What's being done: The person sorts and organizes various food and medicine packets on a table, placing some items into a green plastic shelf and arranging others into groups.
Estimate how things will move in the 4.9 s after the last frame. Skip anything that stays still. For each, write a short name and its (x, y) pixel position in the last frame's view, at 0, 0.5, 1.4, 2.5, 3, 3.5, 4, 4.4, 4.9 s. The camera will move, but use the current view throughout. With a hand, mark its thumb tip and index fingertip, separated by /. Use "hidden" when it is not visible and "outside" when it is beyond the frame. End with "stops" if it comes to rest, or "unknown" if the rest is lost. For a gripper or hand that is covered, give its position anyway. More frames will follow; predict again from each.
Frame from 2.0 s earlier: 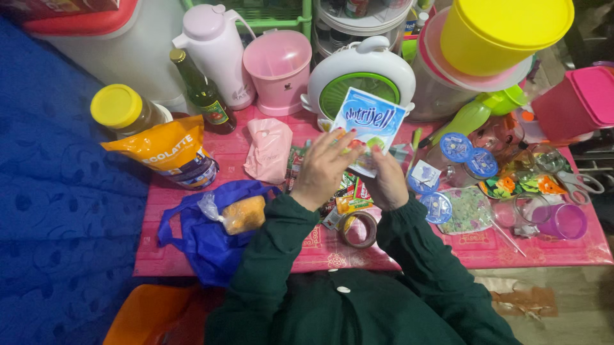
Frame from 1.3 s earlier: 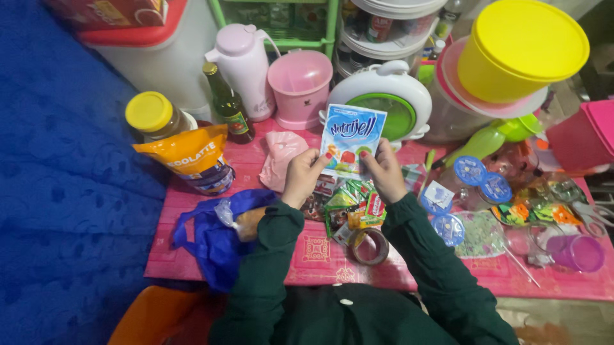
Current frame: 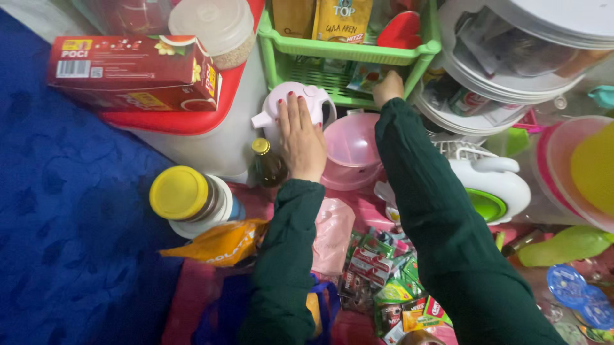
green and yellow seasoning sachet: (395, 290) (395, 290) (395, 290) (395, 290) (395, 290) (397, 287) (388, 281) (402, 282) (426, 286)
brown tape roll: (420, 339) (420, 339) (420, 339) (420, 339) outside outside outside stops
left hand: (319, 127)/(301, 97) (321, 126)/(302, 97) (323, 129)/(304, 98) (384, 270)/(382, 265) (400, 316)/(398, 304) (386, 298)/(381, 284) (376, 281)/(372, 277) (383, 277)/(380, 267) (380, 275)/(381, 274)
right hand: (375, 82)/(384, 74) (370, 83)/(374, 81) (369, 94)/(370, 95) (441, 290)/(432, 268) (440, 344)/(431, 320) (454, 343)/(445, 324) (429, 334)/(421, 314) (437, 314)/(435, 292) (442, 291)/(451, 285)

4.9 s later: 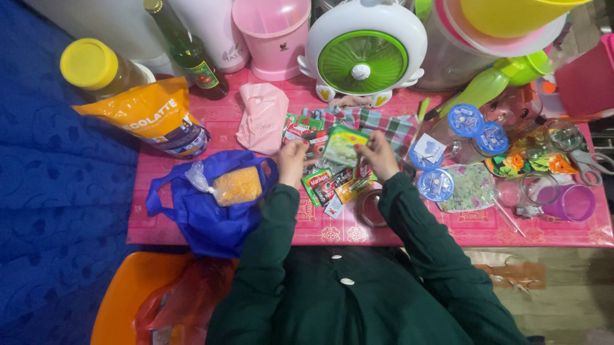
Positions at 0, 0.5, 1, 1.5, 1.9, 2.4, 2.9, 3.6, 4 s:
green and yellow seasoning sachet: (344, 146) (358, 141) (329, 129) (290, 56) outside outside hidden hidden hidden
left hand: (306, 145)/(307, 144) (313, 145)/(309, 137) (318, 133)/(317, 131) (254, 74)/(246, 58) (216, 5)/outside outside outside outside outside
right hand: (357, 146)/(365, 141) (372, 138)/(379, 135) (338, 133)/(337, 124) (303, 58)/(299, 47) outside outside outside outside outside

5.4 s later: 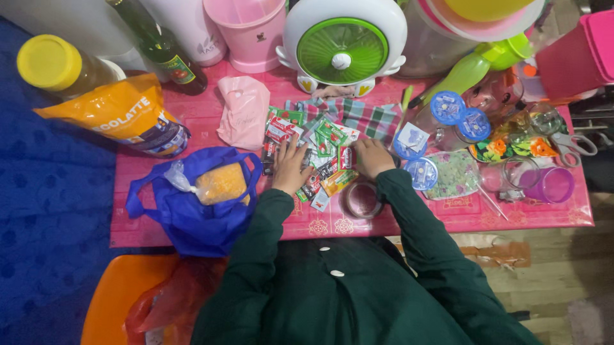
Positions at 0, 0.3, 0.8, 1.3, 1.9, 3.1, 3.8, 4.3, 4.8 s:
green and red Ladaku sachet: (348, 157) (348, 159) (340, 148) (310, 155) (283, 130) outside hidden hidden hidden
left hand: (310, 171)/(306, 146) (311, 186)/(309, 159) (287, 158)/(287, 155) (306, 164)/(305, 161) (280, 140)/(279, 140) outside outside stops
right hand: (356, 166)/(354, 146) (358, 162)/(358, 144) (350, 149)/(355, 145) (321, 154)/(319, 150) (295, 138)/(297, 134) outside outside outside outside

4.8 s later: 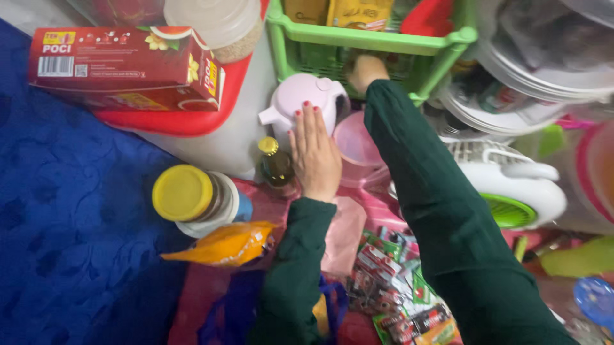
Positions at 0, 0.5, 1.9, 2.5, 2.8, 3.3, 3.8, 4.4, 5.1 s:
cream rectangular sachet: hidden hidden hidden (471, 319) (471, 319) hidden hidden (458, 300) (482, 293)
green Marimas sachet: (386, 329) (386, 329) (386, 329) (384, 329) (383, 326) (365, 316) (369, 339) stops
left hand: (329, 137)/(314, 107) (359, 209)/(357, 192) (382, 313)/(378, 299) (385, 330)/(378, 317) (384, 324)/(376, 316) (360, 306)/(359, 301) (377, 309)/(372, 285) (390, 305)/(388, 299) (392, 302)/(386, 285)
right hand: (346, 73)/(352, 70) (392, 201)/(394, 191) (457, 318)/(459, 299) (426, 344)/(421, 314) (429, 341)/(430, 315) (460, 324)/(460, 303) (466, 312)/(472, 302) (465, 304)/(468, 293) (493, 310)/(502, 305)

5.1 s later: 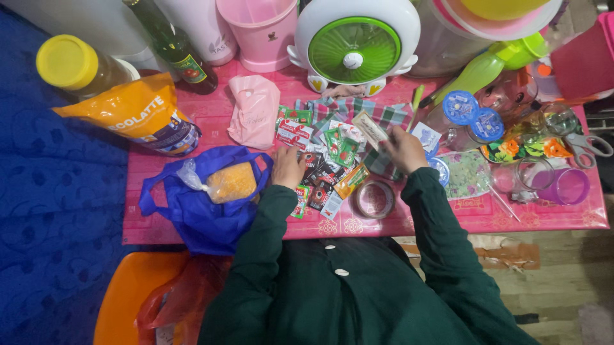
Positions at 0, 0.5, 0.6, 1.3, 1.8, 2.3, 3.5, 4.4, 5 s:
cream rectangular sachet: (371, 130) (315, 123) (303, 114) outside outside outside hidden hidden hidden
left hand: (304, 159)/(298, 147) (312, 126)/(315, 124) (298, 117)/(301, 112) (195, 4)/outside outside outside (262, 90)/(257, 78) (307, 173)/(301, 149) (324, 202)/(322, 159)
right hand: (383, 143)/(391, 139) (335, 137)/(335, 134) (325, 124)/(322, 123) outside outside outside (322, 85)/(318, 72) (359, 181)/(366, 160) (362, 179)/(365, 163)

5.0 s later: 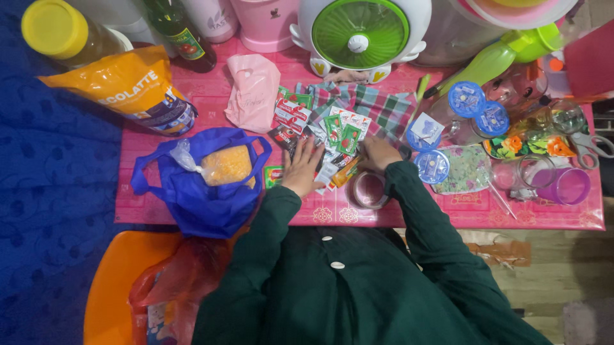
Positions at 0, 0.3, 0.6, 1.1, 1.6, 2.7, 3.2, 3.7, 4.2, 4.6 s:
orange Komix sachet: (346, 171) (349, 155) (341, 139) (282, 72) outside outside outside outside hidden hidden
left hand: (322, 188)/(322, 144) (325, 162)/(318, 135) (337, 133)/(339, 130) (280, 87)/(278, 75) outside outside outside outside outside (241, 32)/(227, 3)
right hand: (361, 166)/(366, 150) (369, 146)/(372, 141) (354, 115)/(353, 108) (307, 83)/(305, 79) outside outside outside outside outside (304, 45)/(293, 25)

